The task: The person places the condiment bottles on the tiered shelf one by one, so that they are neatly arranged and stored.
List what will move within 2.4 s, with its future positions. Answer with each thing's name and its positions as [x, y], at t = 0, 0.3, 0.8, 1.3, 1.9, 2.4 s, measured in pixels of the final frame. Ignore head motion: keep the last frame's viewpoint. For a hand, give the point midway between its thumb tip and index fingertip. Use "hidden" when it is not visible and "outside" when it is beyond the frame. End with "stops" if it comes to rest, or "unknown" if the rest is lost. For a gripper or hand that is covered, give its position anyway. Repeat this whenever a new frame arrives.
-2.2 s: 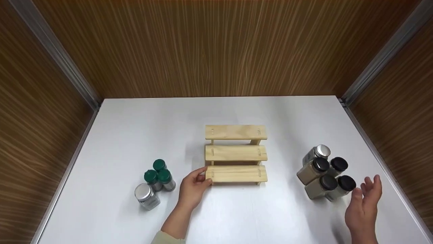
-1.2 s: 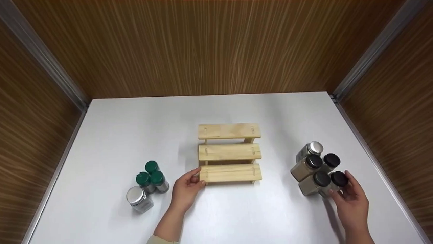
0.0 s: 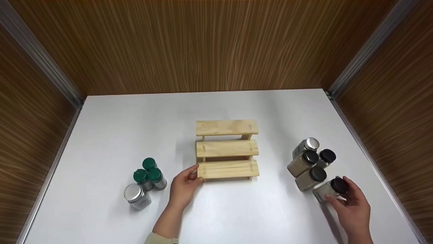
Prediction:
black-capped jar of pale spice: [331, 190] [331, 191] [329, 198] [316, 194] [297, 174] [283, 158]
right hand: [337, 185] [337, 184] [334, 193] [320, 190] [301, 170] [288, 153]

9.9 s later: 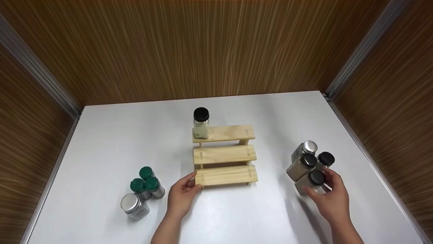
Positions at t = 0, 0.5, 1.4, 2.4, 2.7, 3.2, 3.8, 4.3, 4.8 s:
black-capped jar of gray-brown spice: [309, 182] [309, 183] [311, 186] [310, 187] [308, 188] [293, 184] [274, 166] [257, 151] [244, 139]
right hand: [317, 176] [317, 176] [320, 182] [317, 184] [315, 185] [300, 181] [281, 162] [263, 146] [249, 133]

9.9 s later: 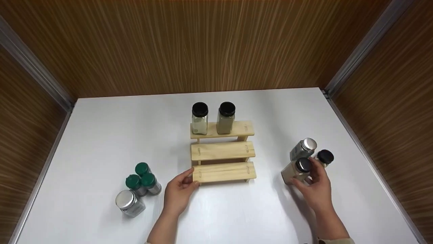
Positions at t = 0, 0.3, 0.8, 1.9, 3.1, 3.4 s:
large black-capped jar of brown spice: [296, 171] [296, 171] [294, 173] [279, 152] [257, 122] [253, 120]
right hand: [304, 167] [303, 166] [300, 169] [285, 148] [261, 116] [257, 114]

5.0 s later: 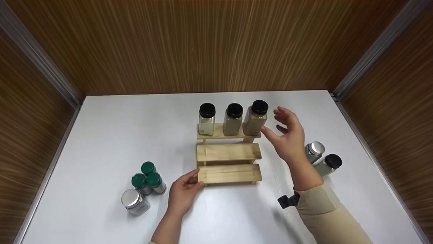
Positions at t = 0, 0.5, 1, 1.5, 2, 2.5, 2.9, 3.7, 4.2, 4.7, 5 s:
black-capped jar of pale spice: [327, 166] [327, 166] [327, 166] [327, 166] [327, 168] [324, 170] [323, 172] [308, 180] [289, 173] [275, 159] [260, 156]
right hand: [272, 117] [287, 123] [320, 131] [341, 146] [335, 158] [329, 165] [324, 165] [311, 173] [293, 166] [280, 153] [265, 148]

